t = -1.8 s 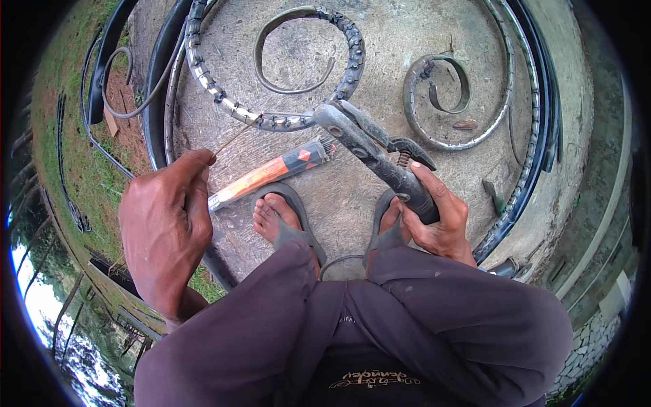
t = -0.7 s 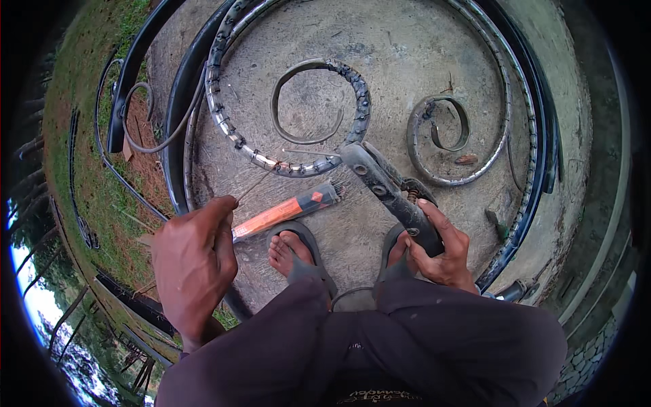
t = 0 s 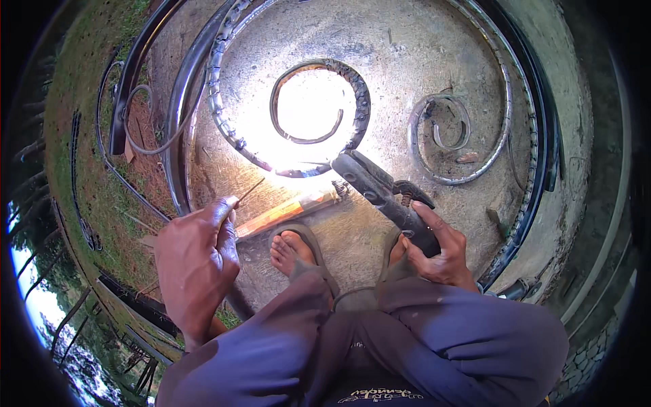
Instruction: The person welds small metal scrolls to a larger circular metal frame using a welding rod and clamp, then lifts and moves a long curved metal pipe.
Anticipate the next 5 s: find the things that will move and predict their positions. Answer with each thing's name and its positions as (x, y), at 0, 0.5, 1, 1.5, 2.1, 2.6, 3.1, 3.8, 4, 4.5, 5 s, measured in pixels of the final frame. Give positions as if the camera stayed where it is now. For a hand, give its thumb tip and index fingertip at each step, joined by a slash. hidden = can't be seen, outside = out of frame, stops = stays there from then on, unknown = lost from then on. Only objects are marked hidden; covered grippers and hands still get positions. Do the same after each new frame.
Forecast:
black welding electrode holder: (391, 202) (413, 195) (410, 200) (386, 202) (417, 192) (402, 203) (395, 206) (417, 202) (411, 207) (402, 209) (400, 209)
thin metal filler rod: (251, 190) (253, 186) (253, 186) (252, 186) (254, 192) (262, 191) (260, 194) (265, 191) (271, 190) stops
left hand: (228, 217)/(231, 198) (224, 217)/(226, 205) (224, 214)/(226, 203) (224, 214)/(226, 203) (222, 221)/(225, 208) (234, 218)/(238, 201) (233, 218)/(238, 204) (234, 223)/(237, 207) (242, 219)/(246, 205) (251, 219)/(253, 205) (244, 222)/(249, 202)
right hand: (409, 244)/(416, 202) (422, 235)/(440, 198) (424, 235)/(439, 201) (410, 237)/(415, 200) (428, 234)/(444, 198) (422, 236)/(433, 199) (418, 240)/(425, 202) (428, 238)/(444, 202) (430, 245)/(426, 244) (425, 240)/(433, 206) (425, 242)/(432, 206)

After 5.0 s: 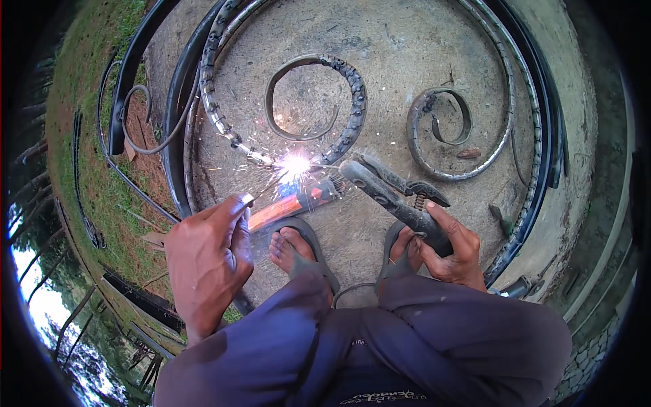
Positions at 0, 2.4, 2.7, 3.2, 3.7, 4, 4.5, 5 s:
black welding electrode holder: (399, 206) (408, 203) (409, 203) (427, 194) (411, 201) (406, 201) (413, 199) (416, 200)
thin metal filler rod: (267, 188) (278, 186) (279, 185) (276, 186) (281, 184) (280, 185) (282, 177) (290, 177)
left hand: (239, 220)/(244, 200) (251, 213)/(257, 197) (251, 215)/(256, 201) (248, 214)/(250, 201) (255, 208)/(257, 199) (255, 209)/(257, 197) (258, 211)/(262, 194) (264, 208)/(270, 192)
right hand: (425, 240)/(431, 203) (431, 241)/(440, 202) (433, 242)/(442, 203) (441, 236)/(458, 199) (433, 237)/(442, 199) (431, 239)/(439, 201) (438, 238)/(448, 201) (440, 239)/(448, 202)

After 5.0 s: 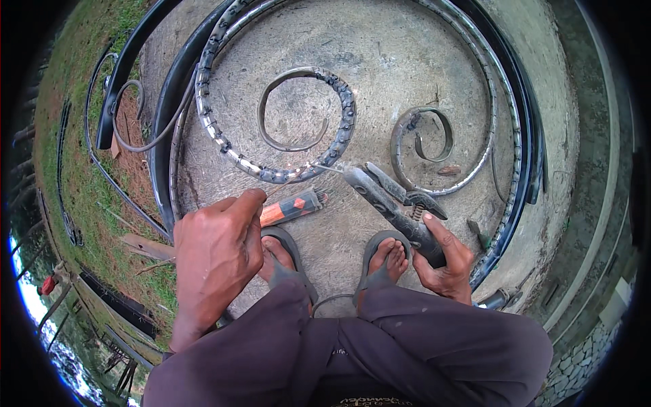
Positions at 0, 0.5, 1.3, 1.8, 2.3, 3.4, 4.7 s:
black welding electrode holder: (397, 214) (395, 213) (411, 207) (406, 207) (401, 210) (408, 203) (300, 173)
thin metal filler rod: (278, 185) (280, 185) (279, 182) (289, 179) (293, 177) (185, 182) (185, 146)
left hand: (251, 215)/(258, 200) (248, 214)/(257, 197) (249, 208)/(252, 196) (265, 206)/(268, 191) (266, 205)/(273, 187) (164, 209)/(166, 196) (169, 176)/(170, 164)
right hand: (419, 251)/(428, 216) (420, 251)/(428, 216) (427, 246)/(443, 212) (425, 245)/(435, 210) (424, 248)/(433, 213) (420, 243)/(443, 207) (340, 212)/(333, 170)

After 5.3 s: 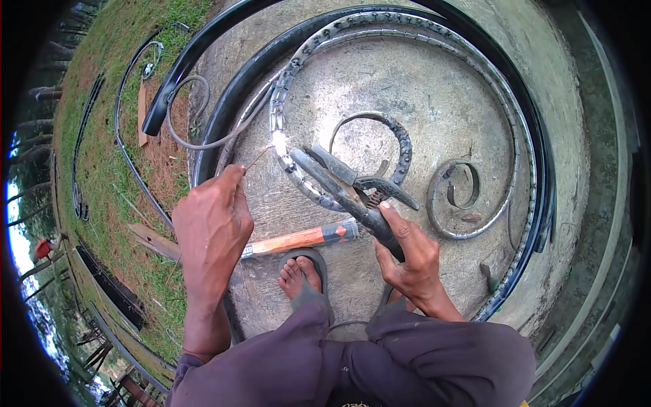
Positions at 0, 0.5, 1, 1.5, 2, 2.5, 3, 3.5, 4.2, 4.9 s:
black welding electrode holder: (352, 201) (351, 201) (428, 212) (455, 215) (446, 210) (447, 207) (447, 209) (449, 209) (446, 209) (438, 216)
thin metal filler rod: (256, 160) (254, 161) (300, 181) (343, 180) (367, 153) (379, 140) (383, 142) (386, 141) (388, 139) (387, 145)
left hand: (236, 182)/(238, 174) (233, 188)/(237, 170) (270, 211)/(276, 192) (316, 206)/(319, 192) (341, 176)/(345, 159) (350, 161)/(351, 152) (352, 158)/(363, 144) (356, 158)/(366, 143) (362, 154)/(368, 141) (356, 163)/(362, 151)
right hand: (381, 242)/(386, 203) (380, 242)/(385, 202) (439, 253)/(462, 224) (457, 257)/(481, 230) (447, 253)/(473, 223) (448, 248)/(474, 220) (447, 250)/(474, 221) (449, 250)/(477, 222) (446, 250)/(473, 220) (443, 254)/(468, 226)

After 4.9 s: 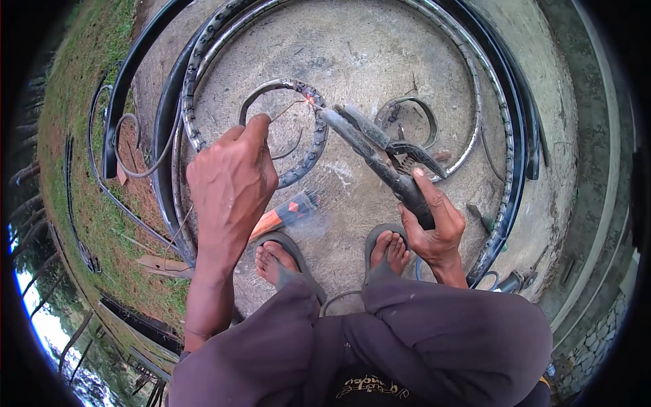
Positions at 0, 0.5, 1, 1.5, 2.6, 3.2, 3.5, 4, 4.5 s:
black welding electrode holder: (382, 166) (377, 166) (379, 177) (422, 150) (530, 269) (503, 211) (464, 198) (452, 200) (521, 220)
thin metal filler rod: (284, 111) (277, 114) (274, 115) (210, 156) hidden hidden hidden hidden hidden
left hand: (256, 141)/(260, 127) (253, 145)/(255, 127) (248, 146)/(250, 138) (195, 184)/(196, 171) (202, 191)/(200, 190) (173, 284)/(171, 281) (194, 314)/(194, 314) (191, 314)/(190, 312) (143, 278)/(136, 270)
right hand: (405, 206)/(419, 169) (404, 203)/(413, 169) (407, 212)/(421, 181) (414, 209)/(445, 168) (523, 259)/(520, 261) (491, 224)/(488, 204) (455, 208)/(454, 190) (440, 211)/(441, 203) (506, 233)/(505, 226)

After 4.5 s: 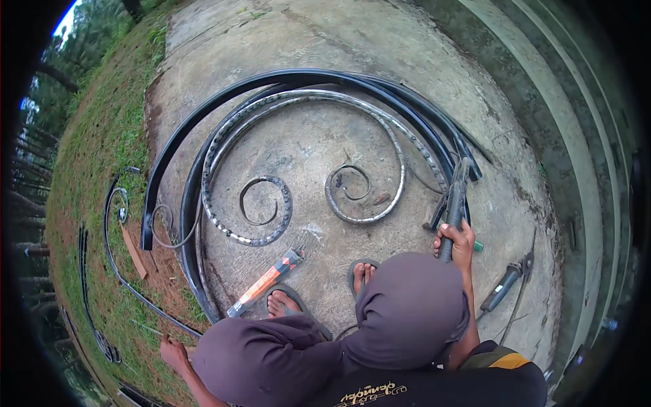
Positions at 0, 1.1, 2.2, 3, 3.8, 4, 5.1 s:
black welding electrode holder: (455, 209) (494, 267) (435, 213) hidden hidden hidden hidden
left hand: (171, 339)/(164, 333) (170, 204)/(167, 190) (213, 366)/(208, 361) (247, 401)/(243, 399) (261, 317)/(252, 315) (263, 311)/(249, 310) (183, 335)/(178, 329)
right hand: (445, 224)/(446, 221) (482, 273)/(492, 265) (419, 253)/(437, 228) (260, 332)/(258, 331) (293, 329)/(291, 333) (297, 336)/(299, 338) (437, 344)/(456, 327)

